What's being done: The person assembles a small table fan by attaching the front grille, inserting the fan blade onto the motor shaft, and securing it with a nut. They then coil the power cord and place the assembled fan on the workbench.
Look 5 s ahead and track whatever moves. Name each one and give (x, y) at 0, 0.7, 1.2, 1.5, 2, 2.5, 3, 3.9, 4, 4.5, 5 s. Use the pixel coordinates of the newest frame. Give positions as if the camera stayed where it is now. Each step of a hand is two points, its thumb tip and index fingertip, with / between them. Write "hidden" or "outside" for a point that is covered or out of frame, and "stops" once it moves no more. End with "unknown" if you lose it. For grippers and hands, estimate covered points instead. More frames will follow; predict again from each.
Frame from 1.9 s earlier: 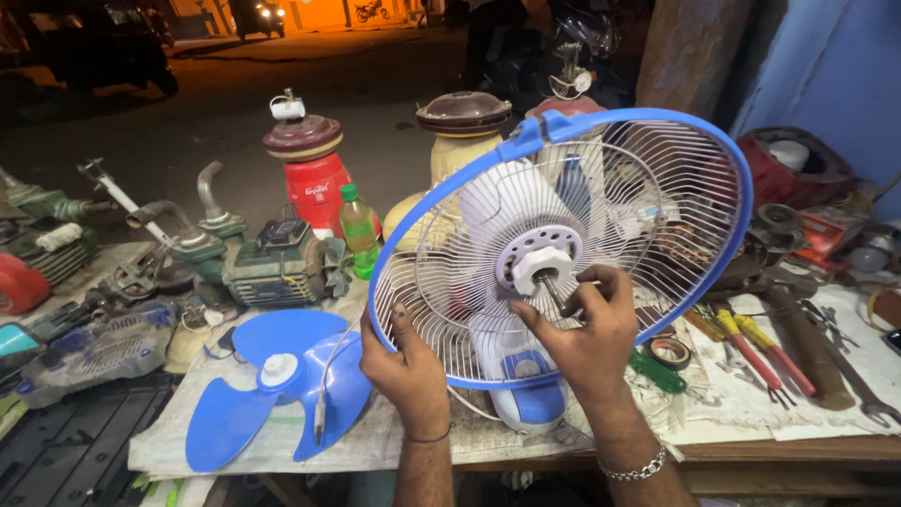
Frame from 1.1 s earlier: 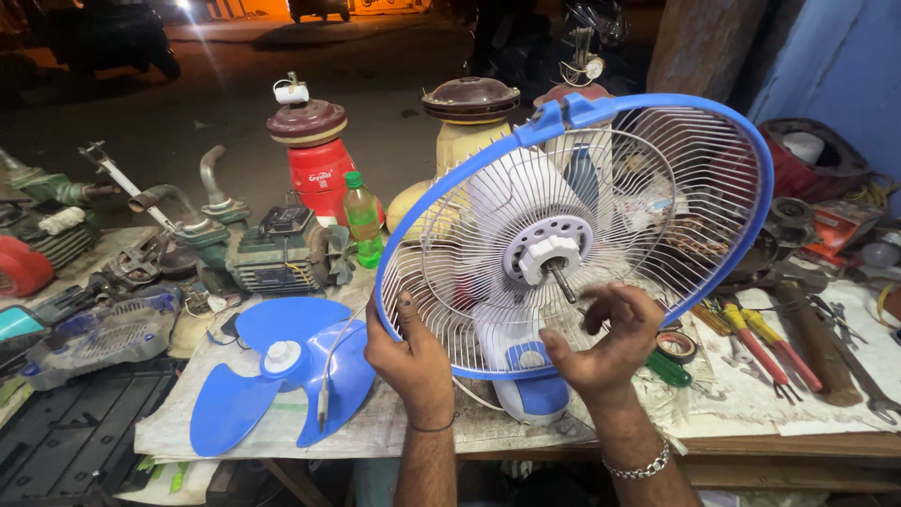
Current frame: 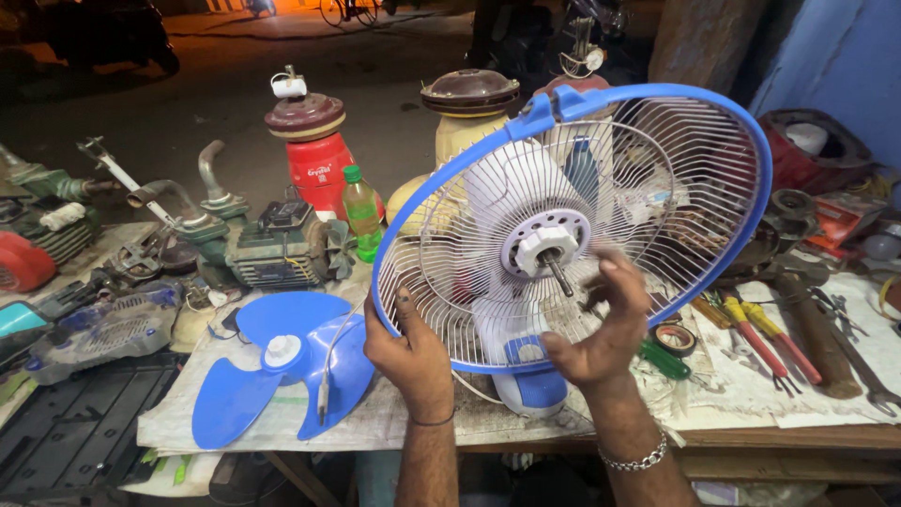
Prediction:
left hand: (401, 290)/(389, 277) (400, 289)/(389, 278) (401, 289)/(391, 276) (401, 287)/(388, 275) (405, 289)/(394, 278) (402, 291)/(393, 281) (408, 288)/(401, 277) (410, 288)/(400, 275) (408, 290)/(401, 277) (407, 295)/(402, 285) (409, 302)/(403, 291)
right hand: (580, 320)/(604, 275) (531, 289)/(575, 246) (527, 277)/(553, 235) (513, 249)/(571, 254) (539, 276)/(555, 230) (507, 260)/(575, 243) (533, 269)/(562, 227) (535, 275)/(557, 224) (544, 273)/(558, 225) (561, 231)/(587, 236) (511, 267)/(578, 260)

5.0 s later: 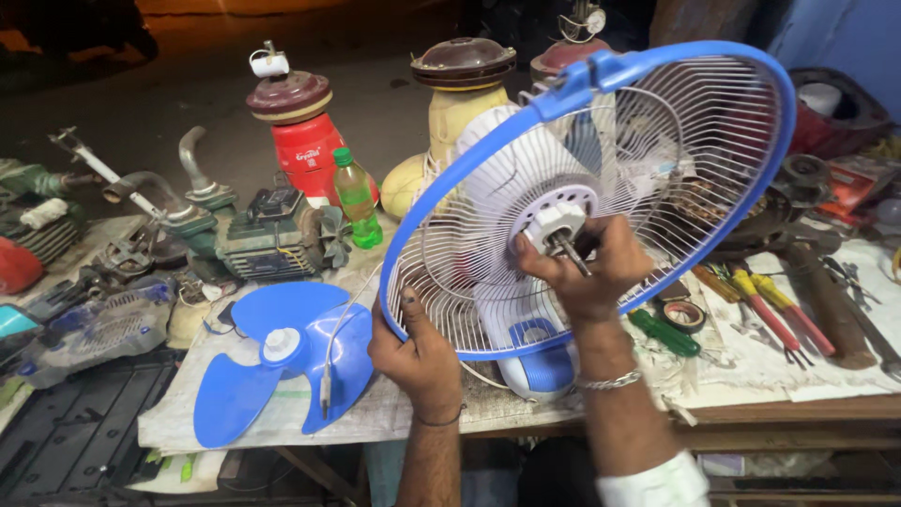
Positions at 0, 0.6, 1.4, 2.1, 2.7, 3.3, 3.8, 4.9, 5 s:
left hand: (407, 291)/(401, 280) (422, 322)/(369, 318) (517, 244)/(551, 212) (535, 248)/(579, 226) (523, 236)/(576, 232) (522, 241)/(562, 218) (529, 237)/(575, 231) (533, 245)/(577, 219) (526, 239)/(573, 221)
right hand: (513, 251)/(582, 242) (529, 266)/(592, 206) (519, 246)/(590, 223) (538, 232)/(598, 230) (553, 217)/(595, 244) (530, 243)/(590, 241) (551, 231)/(583, 233) (535, 235)/(600, 228) (541, 226)/(599, 237)

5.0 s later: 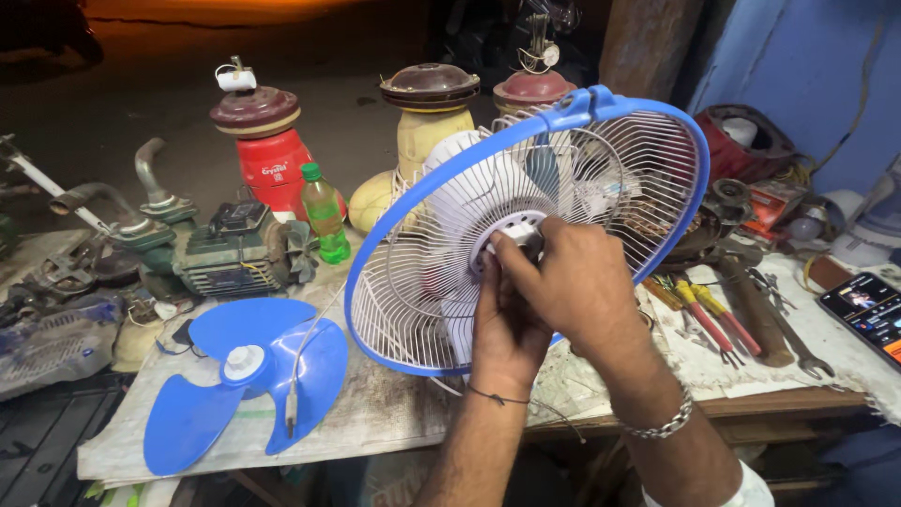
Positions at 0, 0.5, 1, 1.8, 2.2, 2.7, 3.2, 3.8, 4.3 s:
white table fan with blue-rimmed wire grille: (518, 237) (514, 239) (510, 234) (509, 239) (509, 239) (502, 229) (490, 235) (523, 229) (519, 223)
white ribbed grille lock nut: (515, 239) (510, 245) (508, 235) (505, 245) (504, 243) (501, 240) (487, 245) (523, 234) (522, 233)
left hand: (483, 256)/(526, 240) (472, 262)/(528, 236) (483, 248)/(505, 262) (470, 263)/(491, 260) (469, 266)/(507, 240) (470, 241)/(504, 257) (448, 253)/(499, 234) (486, 257)/(518, 239) (481, 236)/(513, 244)
right hand: (497, 243)/(548, 255) (478, 269)/(539, 241) (510, 225)/(542, 274) (484, 271)/(536, 255) (470, 262)/(538, 261) (493, 222)/(527, 254) (455, 250)/(523, 253) (496, 239)/(557, 247) (505, 220)/(550, 256)

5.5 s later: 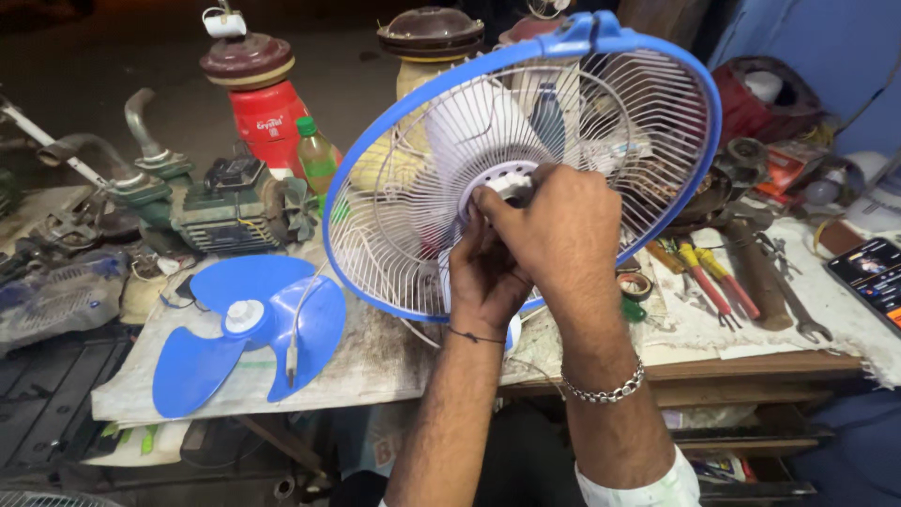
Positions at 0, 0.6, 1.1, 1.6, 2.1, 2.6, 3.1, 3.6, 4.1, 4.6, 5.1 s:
white table fan with blue-rimmed wire grille: (512, 186) (521, 182) (485, 190) (493, 194) (498, 190) (507, 186) (506, 188) (509, 191) (506, 194) (492, 194) (507, 194)
left hand: (466, 210)/(516, 198) (490, 192)/(521, 211) (445, 210)/(495, 224) (479, 248)/(493, 247) (525, 366)/(519, 322) (526, 333)/(532, 311) (520, 311)/(519, 307) (395, 315)/(322, 308) (395, 307)/(400, 288) (395, 305)/(412, 280) (424, 295)/(429, 279)
right hand: (477, 196)/(536, 202) (516, 177)/(545, 212) (502, 255)/(524, 228) (509, 230)/(515, 260) (504, 232)/(516, 271) (528, 208)/(533, 265) (515, 227)/(526, 272) (657, 218)/(686, 208) (537, 281)/(542, 264) (539, 274)/(541, 264) (549, 271)/(552, 260)

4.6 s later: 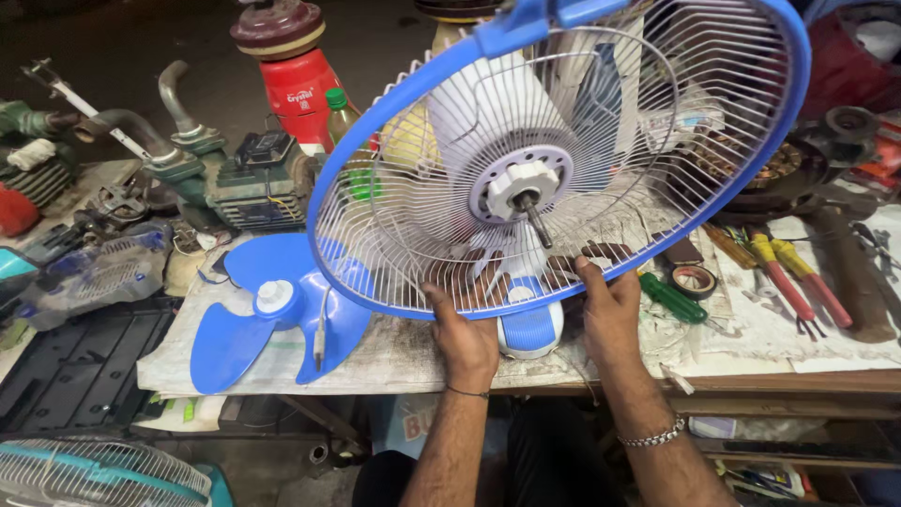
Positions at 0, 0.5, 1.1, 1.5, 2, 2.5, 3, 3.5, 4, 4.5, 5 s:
white table fan with blue-rimmed wire grille: (532, 172) (550, 172) stops
blue three-wing fan blade: (279, 306) (279, 306) (279, 306) (279, 306) (279, 306) (285, 302) (237, 297) (45, 347) (316, 415) (469, 376) (582, 330)
small white blade cap nut: (273, 294) (273, 294) (273, 294) (273, 294) (273, 294) (281, 289) (223, 290) (26, 371) (314, 463) (463, 439) (407, 417)
left hand: (424, 288)/(443, 262) (454, 279)/(461, 261) (464, 281)/(471, 264) (478, 286)/(477, 269) (357, 302)/(340, 296) (318, 307)/(270, 276) (266, 296)/(211, 274) (113, 351)/(9, 352) (360, 422)/(277, 442) (492, 447)/(441, 419) (427, 411)/(381, 389)
right hand: (581, 261)/(583, 250) (592, 257)/(596, 246) (607, 258)/(640, 250) (539, 244)/(602, 203) (611, 261)/(674, 237) (617, 283)/(667, 266) (645, 294)/(680, 279) (669, 292)/(701, 280) (536, 472)/(542, 359) (635, 391)/(608, 362) (728, 341)/(719, 329)

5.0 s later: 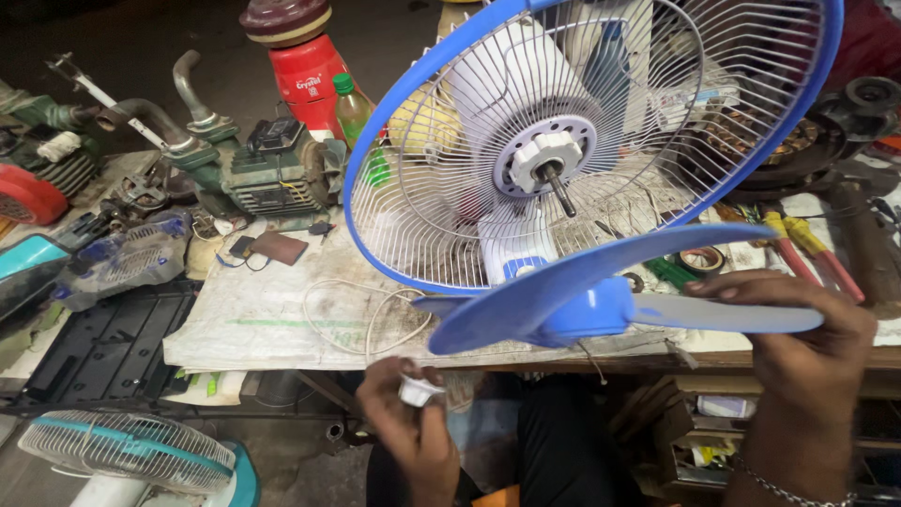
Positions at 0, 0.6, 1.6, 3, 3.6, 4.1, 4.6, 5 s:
white table fan with blue-rimmed wire grille: (558, 148) (558, 148) (573, 142) (597, 142) (584, 131) (559, 134) (586, 145) (590, 137)
blue three-wing fan blade: (591, 307) (635, 292) (607, 252) (677, 158) (649, 149) (647, 146) (655, 160) (673, 143)
small white blade cap nut: (418, 392) hidden hidden hidden (452, 292) (462, 248) (470, 211) (471, 204)
left hand: (438, 388)/(393, 365) (505, 366)/(504, 347) (465, 266)/(460, 246) (558, 287)/(507, 258) (477, 267)/(439, 213) (526, 163)/(510, 126) (528, 201)/(479, 171) (530, 189)/(479, 163)
right hand: (740, 318)/(731, 306) (592, 346)/(647, 279) (574, 266)/(618, 231) (675, 221)/(699, 145) (612, 178)/(655, 114) (615, 202)/(649, 112) (665, 174)/(669, 111) (672, 164)/(674, 101)

